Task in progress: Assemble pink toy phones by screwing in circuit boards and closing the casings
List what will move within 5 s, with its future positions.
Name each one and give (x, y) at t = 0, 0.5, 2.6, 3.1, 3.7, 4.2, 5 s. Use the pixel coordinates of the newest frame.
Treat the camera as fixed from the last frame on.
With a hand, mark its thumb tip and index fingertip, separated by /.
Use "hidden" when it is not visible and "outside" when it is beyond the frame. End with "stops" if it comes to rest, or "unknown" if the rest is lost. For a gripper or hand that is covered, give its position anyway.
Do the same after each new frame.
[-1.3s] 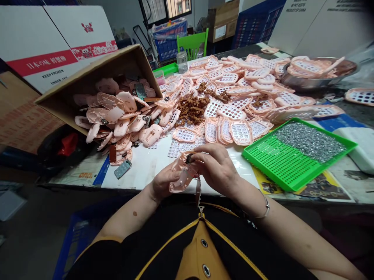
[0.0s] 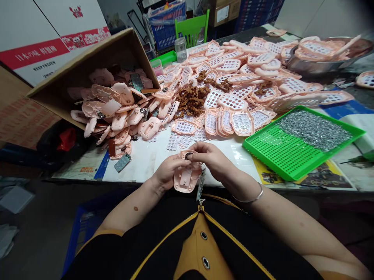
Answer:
pink toy phone back casing: (187, 173) (173, 155) (174, 158) (177, 165) (182, 169) (185, 173) (174, 162)
green circuit board: (200, 185) (192, 161) (192, 146) (191, 144) (192, 143) (193, 144) (181, 167)
left hand: (193, 164)/(196, 159) (176, 143)/(176, 142) (178, 144)/(173, 144) (178, 148)/(182, 150) (183, 153)/(190, 157) (189, 159)/(193, 162) (174, 151)/(178, 147)
right hand: (186, 156)/(190, 154) (190, 169)/(187, 154) (191, 156)/(183, 141) (195, 144)/(192, 144) (193, 140)/(192, 142) (195, 140)/(193, 141) (192, 175)/(180, 171)

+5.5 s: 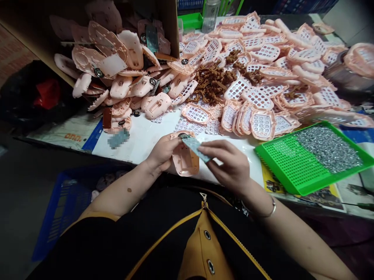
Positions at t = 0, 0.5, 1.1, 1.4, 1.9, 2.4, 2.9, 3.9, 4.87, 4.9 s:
pink toy phone back casing: (185, 155) (188, 158) (193, 160) (193, 161) (193, 162) (194, 163) (194, 159) (193, 157) stops
green circuit board: (196, 149) (209, 145) (212, 147) (212, 148) (210, 149) (211, 150) (200, 162) stops
left hand: (190, 140)/(191, 139) (194, 142)/(193, 142) (199, 150)/(201, 145) (202, 149)/(201, 146) (202, 149)/(201, 147) (197, 154)/(201, 148) (202, 151)/(200, 145) (199, 151)/(197, 139) stops
right hand: (205, 159)/(196, 155) (210, 148)/(204, 144) (215, 151)/(211, 147) (215, 153)/(210, 149) (215, 153)/(210, 149) (215, 155)/(210, 151) (210, 174)/(203, 167) (205, 174)/(200, 167) stops

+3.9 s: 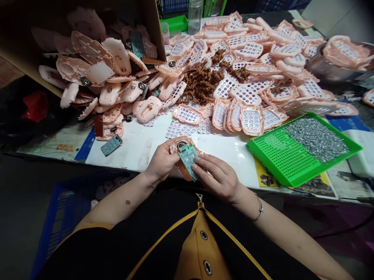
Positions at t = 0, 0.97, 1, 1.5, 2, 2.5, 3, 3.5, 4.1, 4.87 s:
pink toy phone back casing: (185, 158) (185, 157) (185, 157) (185, 158) (185, 158) (185, 160) (184, 164) (188, 163) (193, 155) (194, 155)
green circuit board: (189, 161) (190, 161) (190, 161) (190, 161) (188, 161) (186, 162) (185, 167) (190, 163) (195, 155) (195, 155)
left hand: (191, 152)/(189, 139) (191, 151)/(189, 139) (191, 151)/(189, 139) (190, 152)/(188, 140) (189, 153)/(188, 139) (181, 158)/(189, 143) (189, 157)/(192, 151) (194, 160)/(198, 150) (200, 153)/(201, 140) (202, 152)/(201, 141)
right hand: (198, 174)/(193, 168) (199, 174)/(193, 169) (199, 173)/(193, 170) (197, 173)/(190, 170) (196, 172)/(189, 169) (194, 173)/(189, 167) (184, 188)/(184, 163) (186, 178)/(188, 144) (189, 169)/(194, 137) (190, 169)/(195, 139)

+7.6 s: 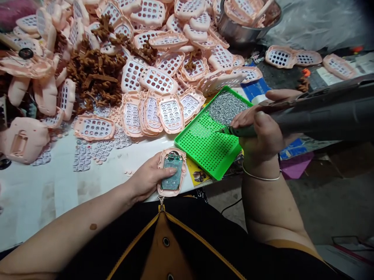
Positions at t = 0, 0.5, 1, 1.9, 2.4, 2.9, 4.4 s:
gray electric screwdriver: (313, 118) (307, 123) hidden (233, 167) (231, 162) hidden outside
right hand: (256, 117)/(268, 98) (262, 118)/(268, 107) (207, 193)/(214, 156) unknown

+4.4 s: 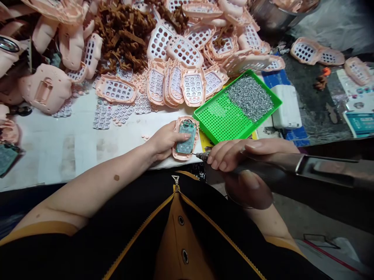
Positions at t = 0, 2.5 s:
pink toy phone back casing: (185, 138) (102, 143)
green circuit board: (186, 139) (103, 143)
left hand: (195, 138)/(195, 127) (74, 120)/(118, 119)
right hand: (241, 176)/(238, 166) (193, 129)/(196, 108)

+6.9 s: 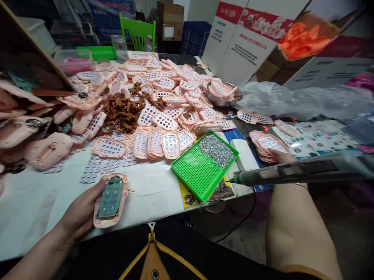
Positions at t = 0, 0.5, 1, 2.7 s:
pink toy phone back casing: hidden (110, 199) (110, 200) (101, 205)
green circuit board: hidden (109, 198) (110, 199) (101, 204)
stack of pink keypad front casings: hidden (277, 144) (286, 220) (154, 136)

